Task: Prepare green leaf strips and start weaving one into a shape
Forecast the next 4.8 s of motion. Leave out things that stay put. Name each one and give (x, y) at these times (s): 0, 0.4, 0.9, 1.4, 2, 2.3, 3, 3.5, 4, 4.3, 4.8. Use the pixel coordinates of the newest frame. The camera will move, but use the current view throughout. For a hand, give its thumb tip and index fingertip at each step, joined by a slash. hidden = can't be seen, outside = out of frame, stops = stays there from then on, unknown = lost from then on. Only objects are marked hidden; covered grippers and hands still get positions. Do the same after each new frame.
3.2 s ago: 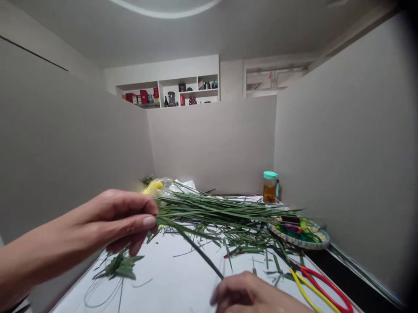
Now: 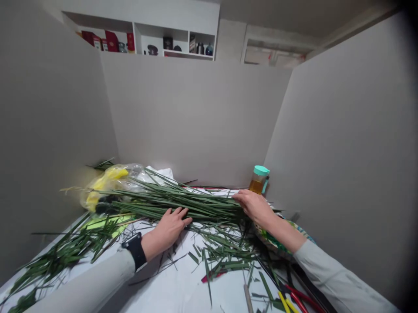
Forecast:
thin green leaf blade: hidden hidden (249, 200) (235, 189) (232, 179) (227, 187) (209, 188) hidden hidden hidden hidden
left hand: (182, 225)/(191, 221) (179, 227)/(182, 231) (184, 206)/(185, 202) (178, 183)/(180, 185) (172, 184)/(167, 187) (179, 181)/(179, 178) (193, 170)/(187, 182) (187, 220)/(190, 212) (192, 200)/(189, 198) (193, 193)/(190, 194) (192, 188)/(195, 186)
right hand: (233, 204)/(234, 201) (221, 209)/(222, 205) (214, 200)/(215, 197) (218, 189)/(215, 187) (225, 179)/(221, 176) (218, 186)/(214, 187) (218, 187)/(217, 205) (213, 189)/(214, 186) (202, 206)/(202, 203) (205, 201)/(205, 197) (209, 194)/(210, 194)

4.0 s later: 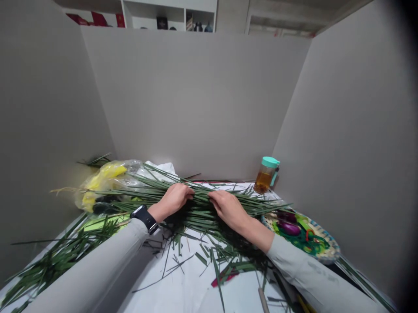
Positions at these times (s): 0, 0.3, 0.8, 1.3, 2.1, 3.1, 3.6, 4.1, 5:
thin green leaf blade: hidden hidden (237, 179) (243, 167) hidden hidden hidden hidden hidden
pair of joined green leaf blades: hidden hidden hidden hidden hidden (239, 173) (230, 189) (225, 193) (218, 200)
long tapered green leaf blade: hidden hidden hidden hidden hidden (236, 169) (218, 183) (207, 179) (193, 191)
left hand: (196, 197)/(193, 194) (197, 189)/(194, 190) (196, 184)/(199, 182) (203, 176)/(200, 180) (193, 166)/(200, 168) (202, 188)/(209, 190) (195, 172)/(201, 163) (214, 182)/(214, 176) (209, 195)/(205, 185)
right hand: (208, 203)/(207, 199) (210, 198)/(210, 193) (215, 190)/(216, 189) (211, 196)/(212, 194) (218, 194)/(219, 192) (244, 180)/(243, 190) (231, 195)/(233, 201) (225, 198)/(213, 195) (217, 204)/(214, 210)

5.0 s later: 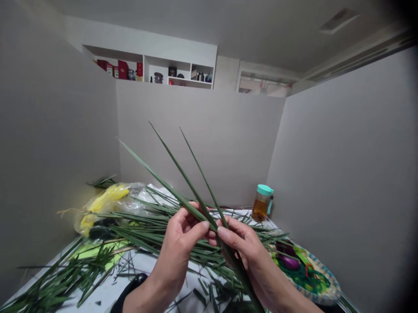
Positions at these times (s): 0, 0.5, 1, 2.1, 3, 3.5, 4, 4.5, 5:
pair of joined green leaf blades: (221, 226) (224, 230) (223, 225) (229, 235) (230, 245) (223, 246) (220, 242) (232, 244) (232, 238)
long tapered green leaf blade: (199, 217) (202, 217) (208, 214) (211, 231) (213, 241) (211, 238) (210, 236) (216, 241) (219, 240)
left hand: (213, 221)/(209, 212) (217, 223)/(214, 223) (226, 234)/(223, 220) (224, 230)/(223, 234) (224, 237)/(223, 234) (216, 229)/(221, 219) (215, 227)/(219, 214) (215, 225)/(218, 228) (229, 248)/(225, 249)
right hand: (219, 229)/(217, 236) (214, 229)/(219, 244) (210, 215)/(213, 220) (229, 202)/(229, 206) (228, 210)/(224, 207) (214, 228)/(209, 217) (212, 239)/(208, 218) (221, 230)/(219, 235) (222, 229)/(226, 232)

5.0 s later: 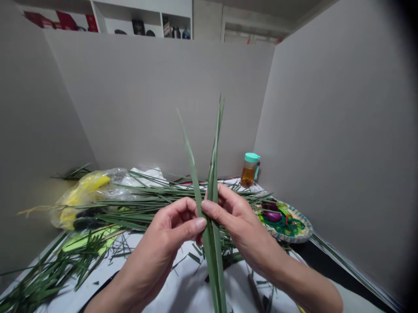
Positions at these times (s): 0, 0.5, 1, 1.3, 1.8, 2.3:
pair of joined green leaf blades: (213, 209) (216, 199) (215, 193) (218, 195) (287, 163) (208, 177)
long tapered green leaf blade: (200, 213) (199, 212) (201, 213) (196, 204) (130, 184) (174, 207)
left hand: (210, 219)/(207, 220) (207, 217)/(200, 220) (209, 215)/(203, 221) (205, 210)/(196, 215) (136, 176)/(128, 182) (181, 193)/(178, 206)
right hand: (202, 201)/(207, 204) (206, 197)/(205, 201) (203, 194)/(206, 200) (207, 194)/(207, 201) (273, 162)/(272, 173) (208, 184)/(209, 182)

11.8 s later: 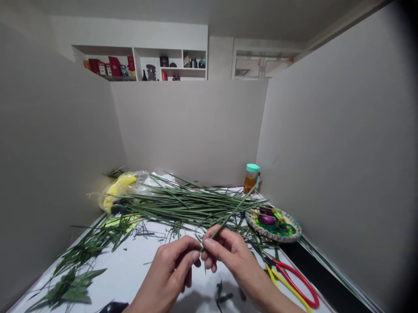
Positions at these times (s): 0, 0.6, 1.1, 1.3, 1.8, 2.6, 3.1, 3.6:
long tapered green leaf blade: (225, 222) (225, 218) (238, 212) (244, 211) (247, 208) (240, 217) (231, 220) (230, 220)
left hand: (202, 248)/(202, 261) (201, 250)/(201, 264) (198, 249)/(194, 259) (195, 244)/(192, 256) (198, 245)/(195, 258) (201, 250)/(201, 263) (199, 253)/(199, 275) (202, 254)/(204, 279)
right hand: (203, 238)/(205, 246) (203, 239)/(205, 247) (213, 231)/(211, 235) (214, 230)/(211, 234) (225, 222)/(221, 223) (205, 240)/(206, 248) (204, 247)/(204, 254) (206, 252)/(207, 253)

